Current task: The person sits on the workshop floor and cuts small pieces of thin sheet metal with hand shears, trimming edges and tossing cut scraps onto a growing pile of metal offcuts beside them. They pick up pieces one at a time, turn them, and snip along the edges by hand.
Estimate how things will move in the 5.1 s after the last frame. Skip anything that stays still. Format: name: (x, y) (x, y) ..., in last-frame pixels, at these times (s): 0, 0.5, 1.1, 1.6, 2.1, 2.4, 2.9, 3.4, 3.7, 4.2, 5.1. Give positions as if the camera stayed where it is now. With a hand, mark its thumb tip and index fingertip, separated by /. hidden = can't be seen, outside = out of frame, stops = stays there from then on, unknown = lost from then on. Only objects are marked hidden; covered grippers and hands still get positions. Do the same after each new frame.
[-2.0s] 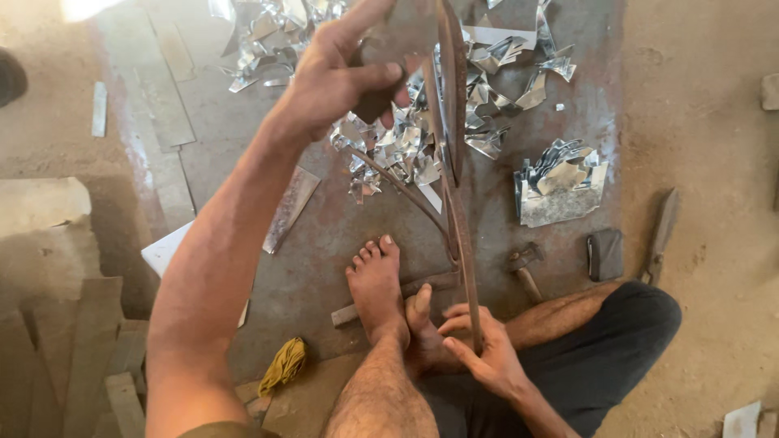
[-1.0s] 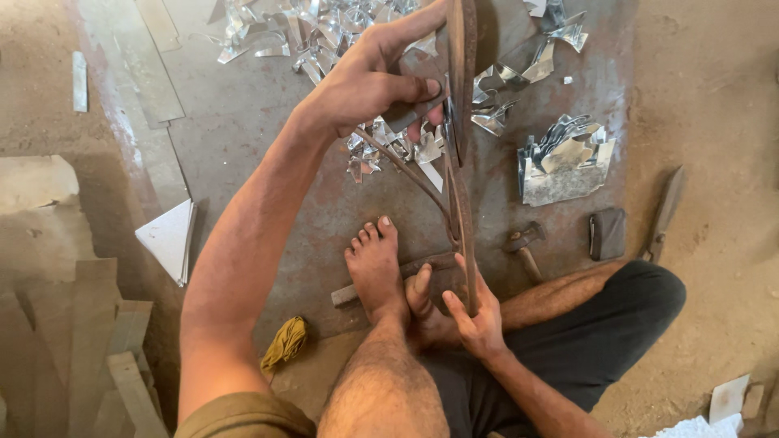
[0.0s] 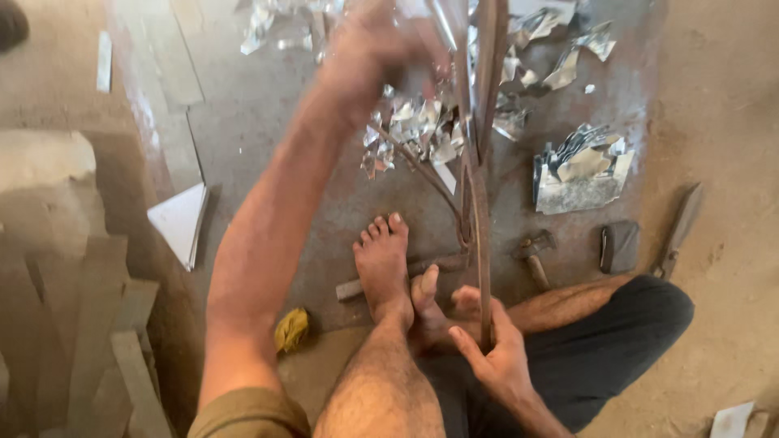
stack of rectangular metal sheets with rusty template: (416, 43) (484, 271) (490, 230) outside (485, 66) (487, 72) (493, 70) (479, 81) (478, 88) (352, 208) (373, 213)
large long-handled metal shears: (476, 146) (475, 138) (475, 138) (472, 135) (476, 149) (474, 152) (478, 152) (476, 150) (476, 149) (467, 133) (467, 133)
left hand: (432, 33)/outside (446, 271)/(492, 229) (458, 232)/(477, 202) outside (450, 64)/(471, 29) (450, 68)/(464, 37) (452, 66)/(472, 32) (452, 74)/(472, 36) (447, 88)/(465, 45) (346, 234)/(337, 211) (356, 241)/(362, 211)
right hand: (454, 327)/(466, 289) (480, 285)/(481, 274) (493, 245)/(492, 225) (456, 317)/(452, 312) (454, 317)/(446, 307) (454, 319)/(446, 308) (453, 303)/(462, 269) (458, 304)/(453, 295) (447, 315)/(449, 292) (361, 233)/(354, 230) (373, 223)/(364, 228)

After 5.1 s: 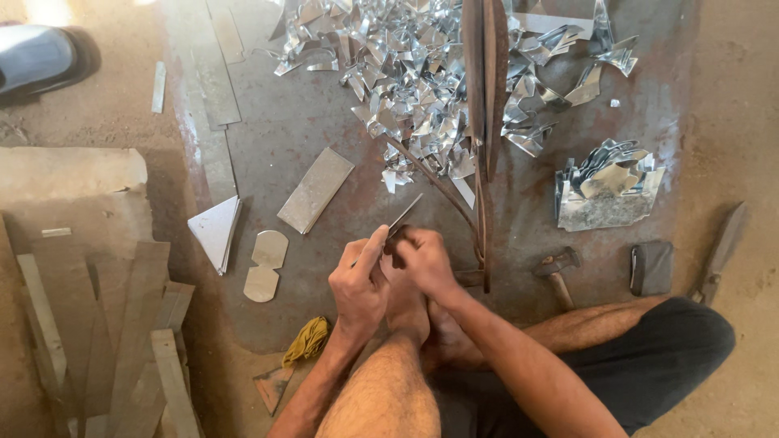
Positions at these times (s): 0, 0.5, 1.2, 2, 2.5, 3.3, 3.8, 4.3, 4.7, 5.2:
stack of rectangular metal sheets with rusty template: (392, 227) (391, 231) (393, 230) (391, 234) (392, 228) (397, 232) (345, 223) (340, 192) hidden hidden
left hand: (374, 254)/(381, 225) (371, 255)/(378, 226) (372, 252)/(379, 228) (372, 252)/(377, 225) (377, 252)/(377, 226) (375, 254)/(380, 231) (342, 244)/(341, 225) (414, 278)/(400, 248) (431, 279)/(415, 251) (442, 277)/(421, 268)
right hand: (392, 237)/(383, 242) (385, 241)/(376, 253) (392, 238)/(383, 248) (383, 238)/(380, 250) (384, 239)/(392, 236) (385, 242)/(391, 241) (438, 249)/(426, 216) outside outside outside

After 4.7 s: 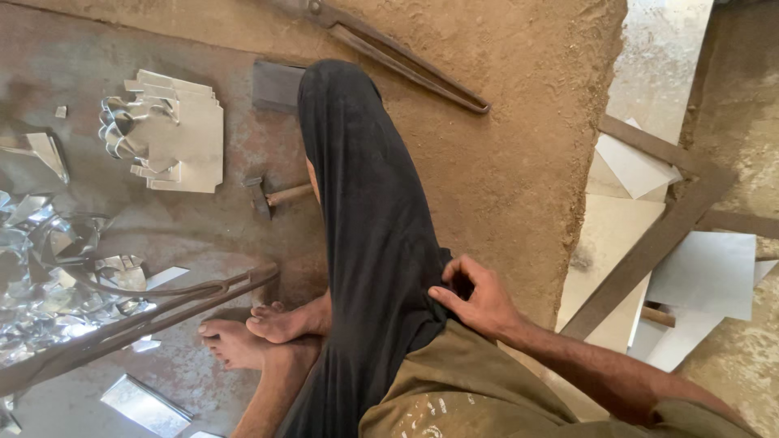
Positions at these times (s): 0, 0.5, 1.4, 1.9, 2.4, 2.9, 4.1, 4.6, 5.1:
stack of rectangular metal sheets with rusty template: hidden hidden (263, 214) (248, 219) (257, 225) (257, 225) (245, 206) (179, 205) (120, 259)
left hand: (237, 309)/(197, 326) (206, 324)/(215, 325) (250, 222)/(246, 195) (243, 210)/(222, 161) (429, 258)/(436, 253) (433, 237)/(437, 234) outside/(21, 425) (124, 348)/(100, 331) (97, 295)/(72, 276)
right hand: (436, 295)/(447, 281) (433, 287)/(428, 246) (445, 262)/(445, 249) (439, 266)/(440, 250) (448, 264)/(446, 255) (460, 249)/(459, 244) (185, 242)/(148, 193) (145, 245)/(115, 219) outside

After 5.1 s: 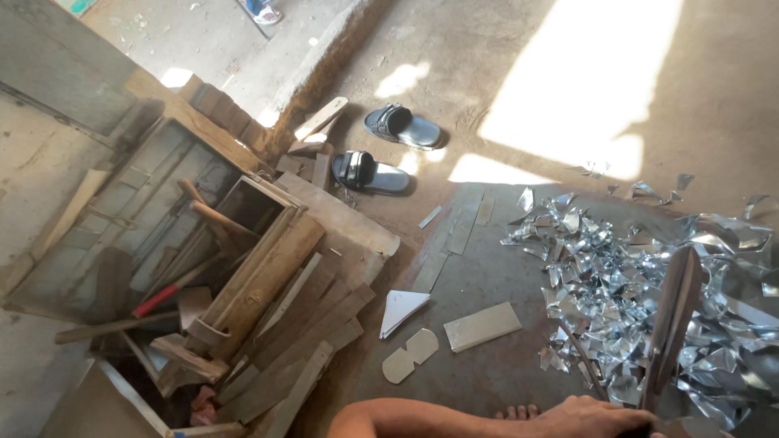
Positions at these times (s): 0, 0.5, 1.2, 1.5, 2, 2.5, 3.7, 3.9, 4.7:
left hand: outside/(655, 417) outside outside outside outside/(647, 394) outside/(668, 423) outside/(657, 435) outside/(659, 429) outside/(650, 416)
right hand: (634, 415)/(687, 389) (615, 435)/(688, 398) outside/(756, 422) outside outside/(641, 436) outside outside outside outside

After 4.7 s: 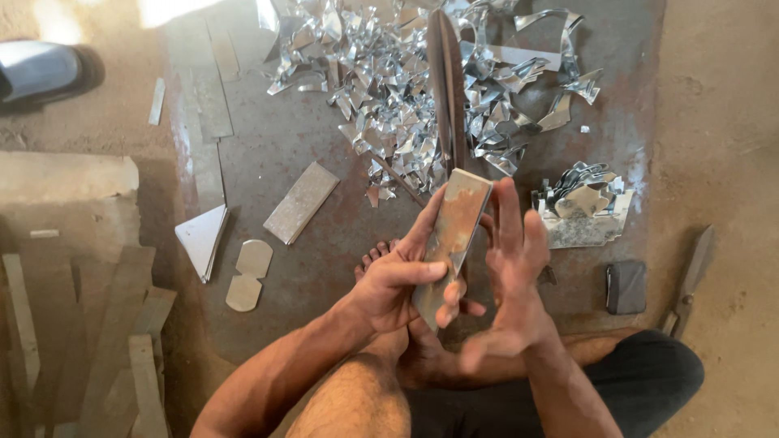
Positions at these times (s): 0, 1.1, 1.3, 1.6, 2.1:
stack of rectangular metal sheets with rusty template: (450, 243) (462, 238) (459, 237) (458, 236) (460, 227)
left hand: (437, 270)/(445, 191) (445, 266)/(462, 193) (443, 279)/(460, 196) (452, 278)/(459, 195) (446, 265)/(452, 187)
right hand: (466, 357)/(543, 215) (455, 241)/(458, 228) (456, 241)/(461, 225) (457, 241)/(461, 227) (476, 217)/(498, 175)

